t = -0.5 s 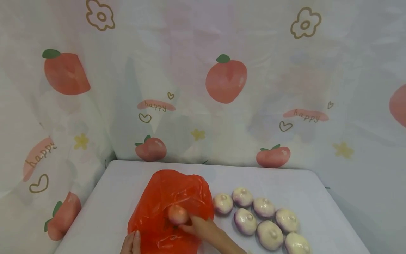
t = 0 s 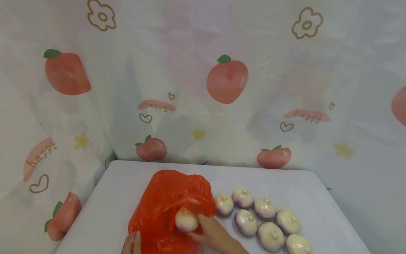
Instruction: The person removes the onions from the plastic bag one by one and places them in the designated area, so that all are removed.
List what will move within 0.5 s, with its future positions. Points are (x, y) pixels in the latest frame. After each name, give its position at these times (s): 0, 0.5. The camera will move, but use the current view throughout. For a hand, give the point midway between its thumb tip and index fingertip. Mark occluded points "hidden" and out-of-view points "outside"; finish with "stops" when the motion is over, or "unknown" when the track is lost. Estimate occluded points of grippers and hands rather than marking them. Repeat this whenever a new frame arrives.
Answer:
white and purple onion: (187, 220) (205, 226)
right hand: (196, 226) (213, 226)

